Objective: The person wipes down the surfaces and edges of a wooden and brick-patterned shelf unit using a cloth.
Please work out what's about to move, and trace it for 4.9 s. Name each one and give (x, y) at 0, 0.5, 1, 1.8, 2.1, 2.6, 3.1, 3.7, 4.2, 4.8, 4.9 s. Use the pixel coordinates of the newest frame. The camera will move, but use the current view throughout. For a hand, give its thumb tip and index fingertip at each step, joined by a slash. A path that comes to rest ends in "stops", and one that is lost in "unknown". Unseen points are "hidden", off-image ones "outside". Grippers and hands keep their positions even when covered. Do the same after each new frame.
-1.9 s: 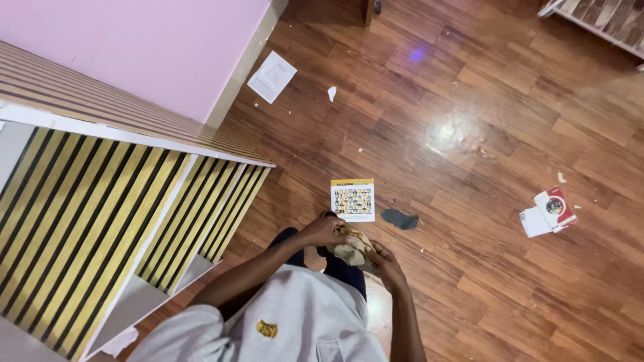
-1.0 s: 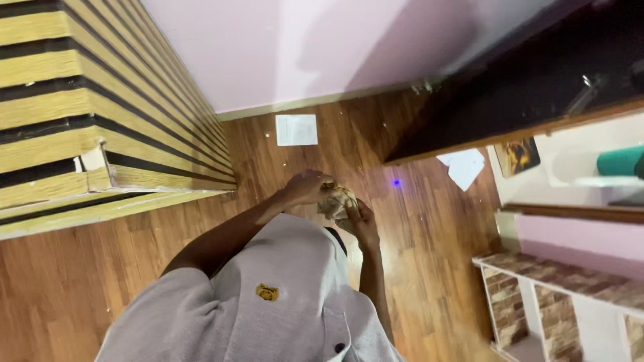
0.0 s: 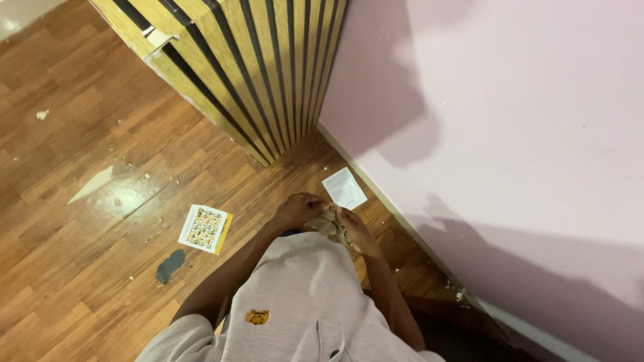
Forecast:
beige cloth: (331, 225) (329, 205) (361, 195) (317, 68) (312, 13) (191, 79) (258, 19) (262, 30) (305, 13) outside outside
left hand: (325, 208)/(325, 202) (319, 186)/(314, 179) (349, 186)/(332, 178) (318, 108)/(307, 80) (307, 57)/(305, 23) (211, 104)/(191, 92) (266, 62)/(257, 41) (282, 52)/(267, 38) (305, 41)/(305, 22) (347, 20)/outside (323, 23)/(322, 1)
right hand: (340, 211)/(327, 212) (329, 186)/(318, 191) (355, 177)/(344, 184) (328, 103)/(335, 65) (322, 48)/(329, 22) (221, 96)/(202, 92) (271, 37)/(265, 32) (281, 40)/(274, 34) (320, 27)/(311, 14) (342, 11)/outside (330, 18)/(328, 4)

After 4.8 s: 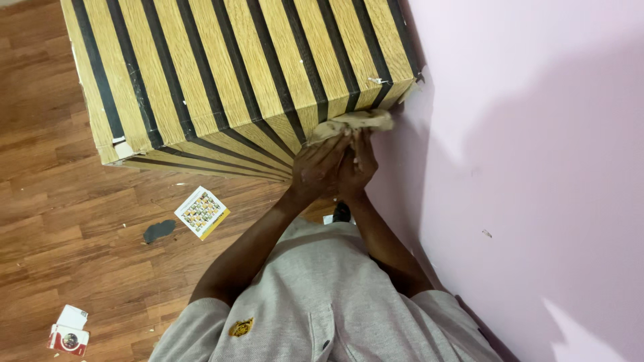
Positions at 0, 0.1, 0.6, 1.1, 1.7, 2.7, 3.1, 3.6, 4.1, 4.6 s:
beige cloth: (350, 125) (325, 124) (381, 110) (375, 90) (238, 135) (186, 162) (225, 123) (259, 151) (204, 161) (377, 101)
left hand: (347, 154)/(348, 133) (320, 149)/(323, 134) (363, 154)/(369, 127) (354, 136)/(363, 118) (242, 169)/(232, 155) (201, 181)/(191, 172) (237, 159)/(227, 147) (257, 171)/(254, 158) (227, 177)/(208, 168) (346, 138)/(362, 121)
right hand: (351, 139)/(355, 126) (332, 145)/(333, 133) (374, 131)/(383, 119) (373, 122)/(388, 104) (245, 153)/(237, 143) (204, 176)/(189, 172) (246, 153)/(221, 145) (271, 158)/(255, 156) (218, 178)/(208, 170) (381, 126)/(381, 110)

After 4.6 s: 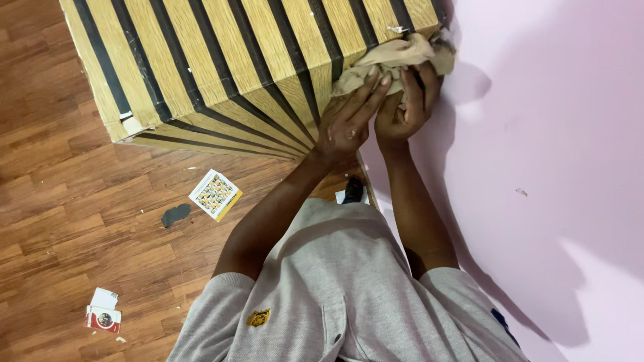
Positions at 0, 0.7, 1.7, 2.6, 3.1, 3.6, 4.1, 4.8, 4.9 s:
beige cloth: (397, 60) (414, 58) (265, 142) (334, 106) (301, 126) (254, 143) (229, 149) (317, 129) (314, 114)
left hand: (364, 105)/(382, 84) (381, 115)/(399, 81) (279, 160)/(272, 149) (326, 135)/(325, 121) (302, 138)/(306, 129) (260, 149)/(257, 149) (243, 159)/(236, 158) (318, 137)/(313, 130) (317, 125)/(311, 121)
right hand: (402, 88)/(402, 70) (398, 82)/(416, 64) (261, 146)/(264, 137) (331, 115)/(327, 108) (295, 131)/(290, 123) (266, 151)/(259, 147) (253, 151)/(245, 151) (314, 142)/(322, 135) (324, 123)/(322, 121)

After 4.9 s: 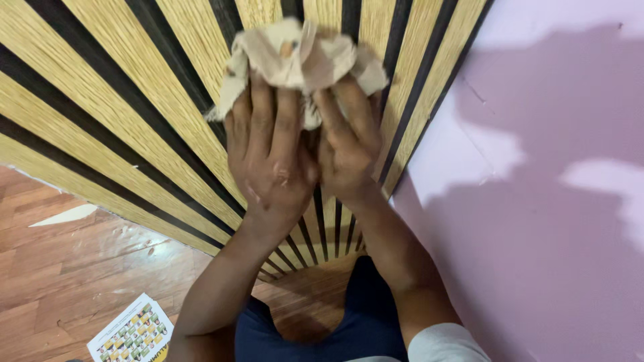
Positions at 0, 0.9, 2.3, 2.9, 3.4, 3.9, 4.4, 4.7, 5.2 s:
beige cloth: (297, 63) (438, 117) (302, 217) (403, 130) (316, 193) (323, 227) (294, 257) (276, 258) (322, 250)
left hand: (306, 109)/(289, 75) (399, 164)/(412, 134) (302, 229)/(299, 222) (375, 178)/(371, 154) (318, 211)/(313, 197) (311, 244)/(314, 235) (293, 266)/(298, 263) (267, 269)/(261, 266) (315, 256)/(314, 262)
right hand: (323, 111)/(319, 84) (361, 169)/(383, 156) (304, 214)/(301, 210) (346, 170)/(360, 161) (315, 226)/(324, 215) (278, 257)/(281, 248) (290, 265)/(294, 255) (264, 272)/(267, 262) (306, 265)/(310, 257)

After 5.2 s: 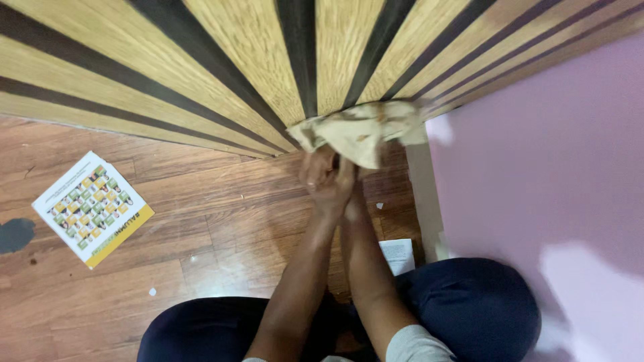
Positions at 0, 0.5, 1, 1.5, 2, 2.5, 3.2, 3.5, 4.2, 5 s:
beige cloth: (357, 131) (395, 125) (309, 146) (277, 150) (293, 153) (294, 150) (380, 132) (416, 136) (276, 156) (301, 148)
left hand: (348, 142)/(345, 153) (389, 134)/(387, 129) (292, 153)/(283, 149) (280, 160)/(258, 150) (291, 160)/(280, 151) (287, 154)/(284, 148) (368, 150)/(367, 141) (409, 145)/(408, 144) (267, 165)/(268, 160) (299, 162)/(298, 153)
right hand: (323, 149)/(331, 137) (347, 140)/(359, 132) (308, 153)/(316, 143) (281, 153)/(288, 155) (301, 155)/(301, 154) (307, 149)/(304, 148) (383, 136)/(391, 135) (373, 143)/(383, 139) (278, 161)/(275, 157) (308, 155)/(305, 151)

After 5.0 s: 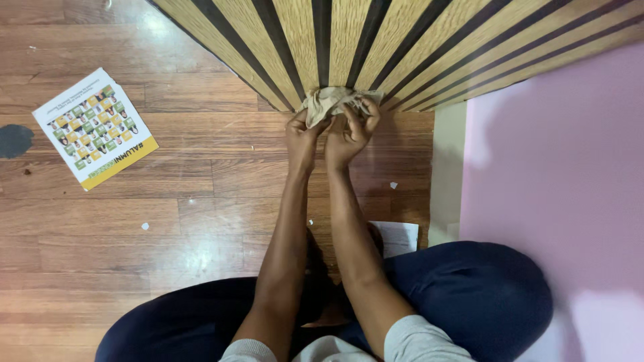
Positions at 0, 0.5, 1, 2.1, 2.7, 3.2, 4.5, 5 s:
beige cloth: (332, 104) (281, 105) (447, 97) (329, 119) outside hidden hidden hidden
left hand: (326, 118)/(327, 109) (281, 114)/(287, 103) (416, 108)/(417, 101) (318, 109)/(303, 119) outside unknown
right hand: (338, 112)/(338, 106) (293, 111)/(289, 107) (429, 93)/(440, 91) (313, 152)/(321, 141) outside unknown

